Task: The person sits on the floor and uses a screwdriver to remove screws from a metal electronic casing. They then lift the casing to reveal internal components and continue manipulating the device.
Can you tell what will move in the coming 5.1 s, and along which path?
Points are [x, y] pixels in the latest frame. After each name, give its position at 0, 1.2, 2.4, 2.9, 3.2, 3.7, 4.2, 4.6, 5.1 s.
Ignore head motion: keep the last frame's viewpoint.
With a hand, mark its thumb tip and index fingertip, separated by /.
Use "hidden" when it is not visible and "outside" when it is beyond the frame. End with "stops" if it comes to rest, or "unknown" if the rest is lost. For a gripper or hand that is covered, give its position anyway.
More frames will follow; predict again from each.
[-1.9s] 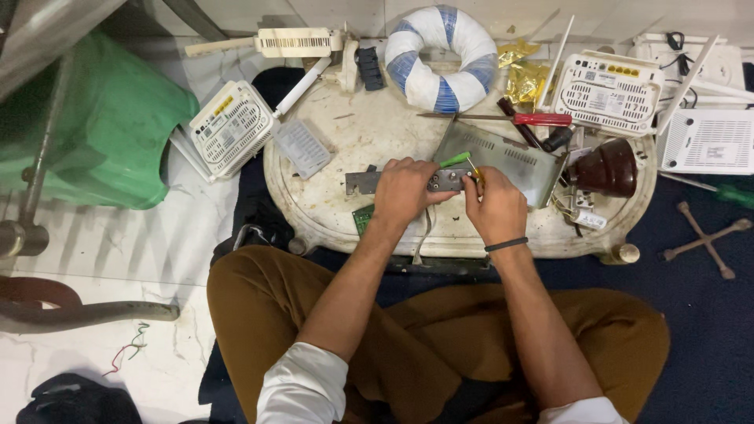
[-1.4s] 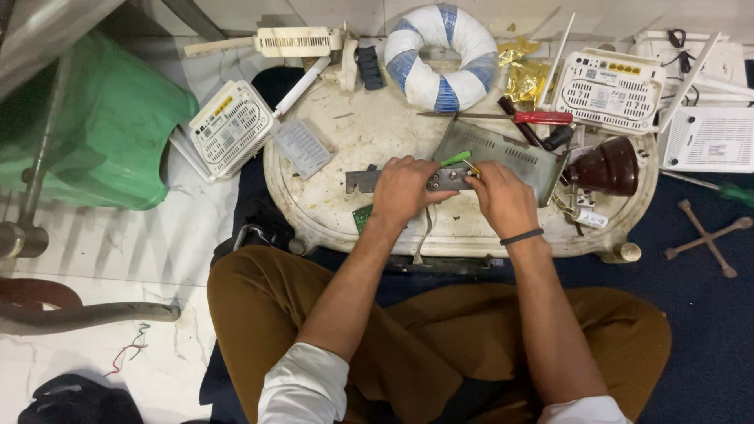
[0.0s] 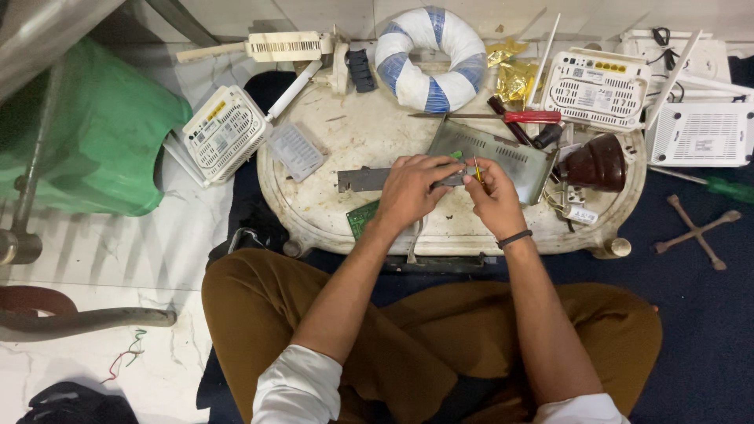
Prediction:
right hand: [464, 179]/[466, 163] [468, 186]/[467, 179] stops

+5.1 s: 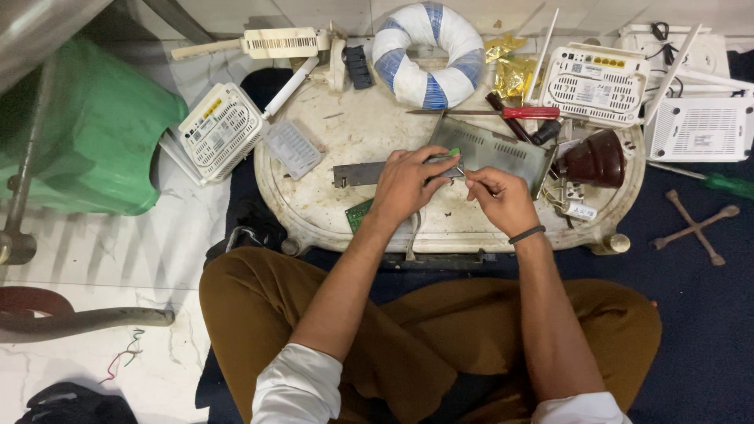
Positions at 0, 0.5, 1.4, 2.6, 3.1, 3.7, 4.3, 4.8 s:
yellow-handled pliers: [471, 179] [469, 178] [474, 175] [489, 180] [474, 156] [459, 149] [454, 147] [452, 152]
left hand: [448, 183]/[458, 158] [448, 183]/[459, 158] [451, 186]/[452, 134] [451, 182]/[456, 146] [451, 188]/[449, 127] [450, 188]/[418, 111] [448, 188]/[415, 109] [449, 188]/[412, 105]
right hand: [468, 184]/[464, 178] [467, 181]/[466, 178] [452, 174]/[467, 166] [481, 175]/[479, 159] [456, 164]/[471, 162] [453, 172]/[472, 159] [464, 175]/[469, 159] [469, 175]/[466, 156]

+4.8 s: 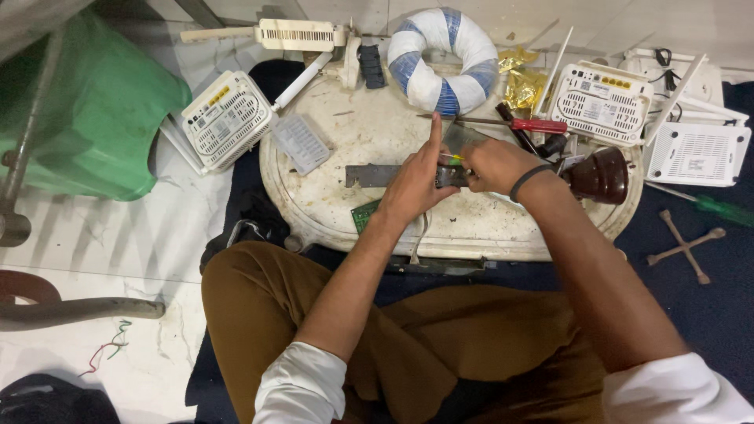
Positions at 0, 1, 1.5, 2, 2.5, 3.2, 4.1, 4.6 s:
yellow-handled pliers: [461, 161] [470, 170] [462, 169] [473, 166] [468, 163] [478, 162] [496, 154] [487, 162]
right hand: [475, 185]/[474, 166] [468, 182]/[481, 174] [475, 177]/[474, 172] [468, 179]/[485, 171] [478, 172]/[481, 167] [469, 178]/[484, 173] [478, 160]/[496, 164] [468, 175]/[489, 174]

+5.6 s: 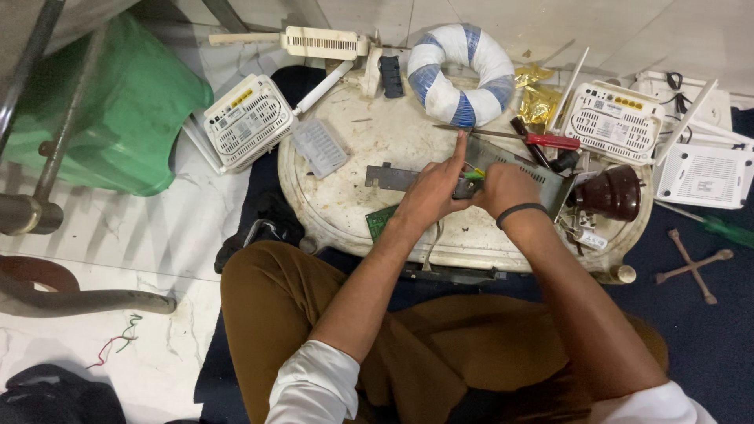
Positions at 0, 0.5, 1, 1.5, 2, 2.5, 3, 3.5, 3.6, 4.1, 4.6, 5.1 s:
yellow-handled pliers: [481, 174] [480, 174] [488, 174] [484, 171] [483, 176] [482, 173] [509, 186] [491, 213] [490, 213] [484, 216] stops
left hand: [471, 205]/[459, 129] [470, 206]/[457, 127] [468, 205]/[456, 125] [470, 205]/[452, 126] [469, 206]/[453, 125] [469, 206]/[454, 127] [471, 204]/[481, 161] [469, 205]/[476, 181] stops
right hand: [476, 198]/[491, 188] [487, 200]/[488, 182] [480, 193]/[495, 190] [475, 194]/[492, 185] [484, 201]/[492, 186] [481, 197]/[493, 187] [494, 198]/[497, 181] [473, 213]/[480, 189] [472, 213]/[480, 187] [467, 218]/[481, 183] [464, 224]/[480, 177] [467, 217]/[478, 174]

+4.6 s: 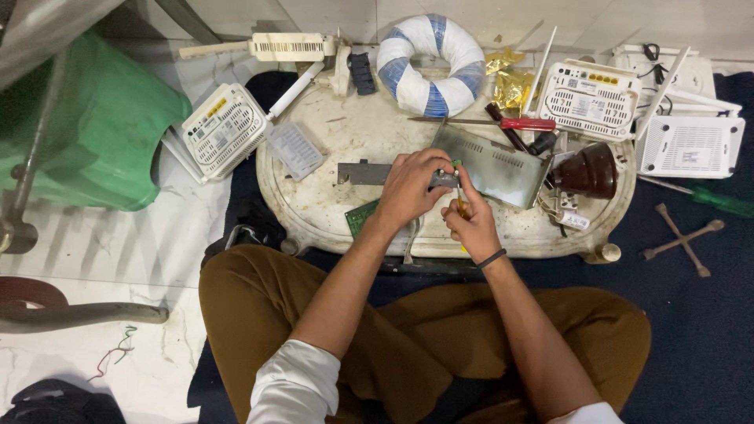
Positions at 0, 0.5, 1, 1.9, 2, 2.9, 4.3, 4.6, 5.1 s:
right hand: [447, 216]/[460, 167] [450, 209]/[458, 164] [456, 202]/[452, 194] [467, 196]/[455, 192] stops

